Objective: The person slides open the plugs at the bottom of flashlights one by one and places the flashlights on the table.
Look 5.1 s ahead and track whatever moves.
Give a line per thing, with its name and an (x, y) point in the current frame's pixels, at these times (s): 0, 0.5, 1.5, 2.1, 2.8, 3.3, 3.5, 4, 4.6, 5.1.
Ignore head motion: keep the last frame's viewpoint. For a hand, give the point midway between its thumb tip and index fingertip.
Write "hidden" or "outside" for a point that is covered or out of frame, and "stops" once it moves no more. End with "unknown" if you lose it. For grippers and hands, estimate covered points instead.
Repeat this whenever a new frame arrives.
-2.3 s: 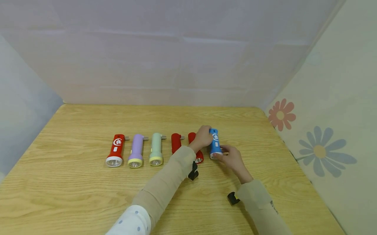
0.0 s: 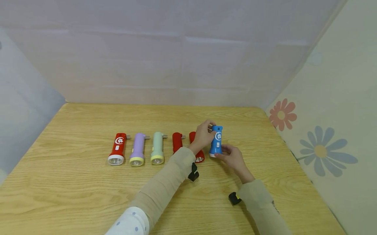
blue flashlight: (217, 141) (217, 142) (217, 144) (218, 145) (219, 146) stops
left hand: (220, 128) (221, 128) (222, 128) (224, 130) (225, 135) (226, 137) stops

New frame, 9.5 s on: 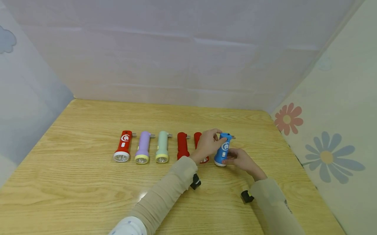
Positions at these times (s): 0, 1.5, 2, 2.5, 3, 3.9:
left hand: (229, 136) (223, 139) (223, 141) (224, 147) (223, 152) (222, 152)

